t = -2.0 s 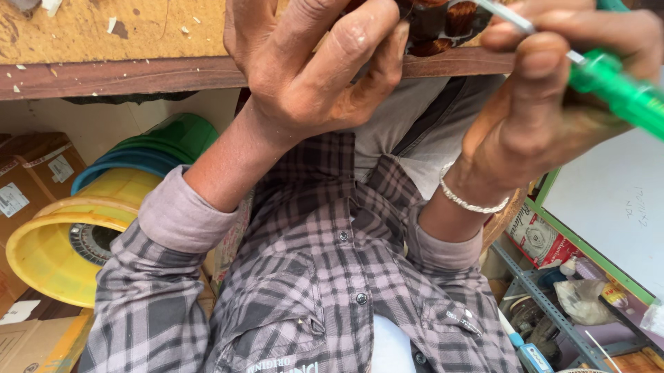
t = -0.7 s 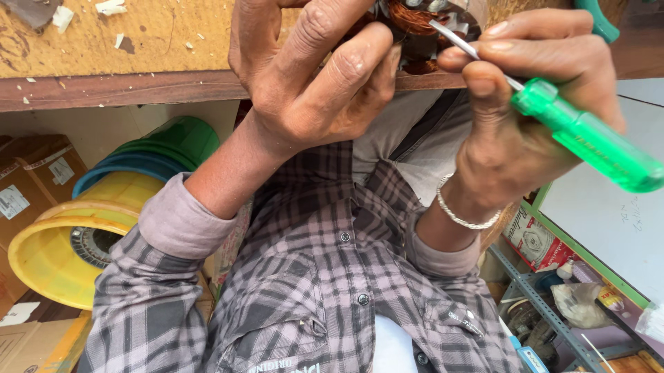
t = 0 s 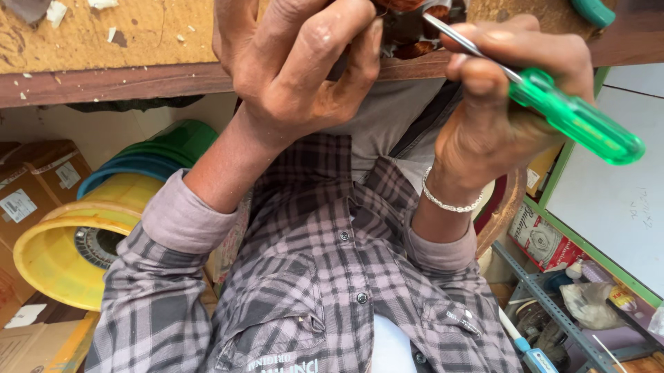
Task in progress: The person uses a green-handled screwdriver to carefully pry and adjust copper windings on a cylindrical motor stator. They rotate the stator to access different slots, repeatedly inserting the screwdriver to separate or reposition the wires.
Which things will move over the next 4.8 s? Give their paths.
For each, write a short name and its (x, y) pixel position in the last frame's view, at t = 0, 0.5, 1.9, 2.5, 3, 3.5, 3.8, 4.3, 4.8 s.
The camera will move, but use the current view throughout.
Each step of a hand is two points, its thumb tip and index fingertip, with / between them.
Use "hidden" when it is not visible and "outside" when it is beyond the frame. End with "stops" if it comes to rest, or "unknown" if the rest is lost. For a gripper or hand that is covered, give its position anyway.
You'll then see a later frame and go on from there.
green-handled screwdriver: (534, 89) (511, 79) (531, 68) (532, 59) (551, 41) (569, 35) (613, 42) (586, 66) (544, 52)
motor stator with copper windings: (407, 15) (392, 19) (407, 22) (408, 22) (412, 21) (416, 19) (419, 19) (421, 20) (423, 15)
left hand: (361, 21)/(364, 10) (359, 15)/outside (393, 12)/outside (394, 15)/(382, 0) unknown
right hand: (473, 81)/(502, 39) (443, 38)/(478, 20) (477, 56)/(502, 20) (477, 46)/(512, 16) (486, 23)/(523, 5) (513, 34)/(541, 10) (574, 40)/(565, 25) (533, 62)/(552, 26) (484, 42)/(514, 11)

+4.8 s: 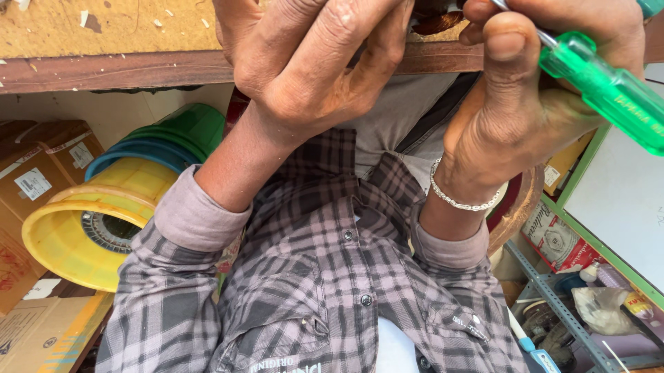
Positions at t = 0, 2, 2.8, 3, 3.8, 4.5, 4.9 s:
green-handled screwdriver: (568, 56) (621, 97) (559, 77) (548, 76) (546, 67) (505, 91) (533, 68)
motor stator with copper windings: (427, 8) hidden (427, 1) outside outside stops
right hand: (496, 44)/(536, 4) (568, 86)/(582, 38) (483, 37)/outside (473, 23)/outside (476, 7)/outside (445, 17)/(489, 3) (470, 17)/outside

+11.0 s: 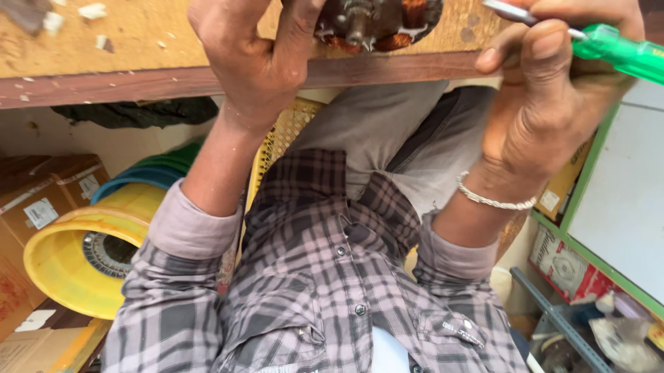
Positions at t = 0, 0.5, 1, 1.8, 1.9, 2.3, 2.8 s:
green-handled screwdriver: (596, 42) hidden hidden outside stops
motor stator with copper windings: (371, 10) outside outside outside outside outside outside
right hand: (538, 35)/(544, 20) outside outside outside outside outside outside

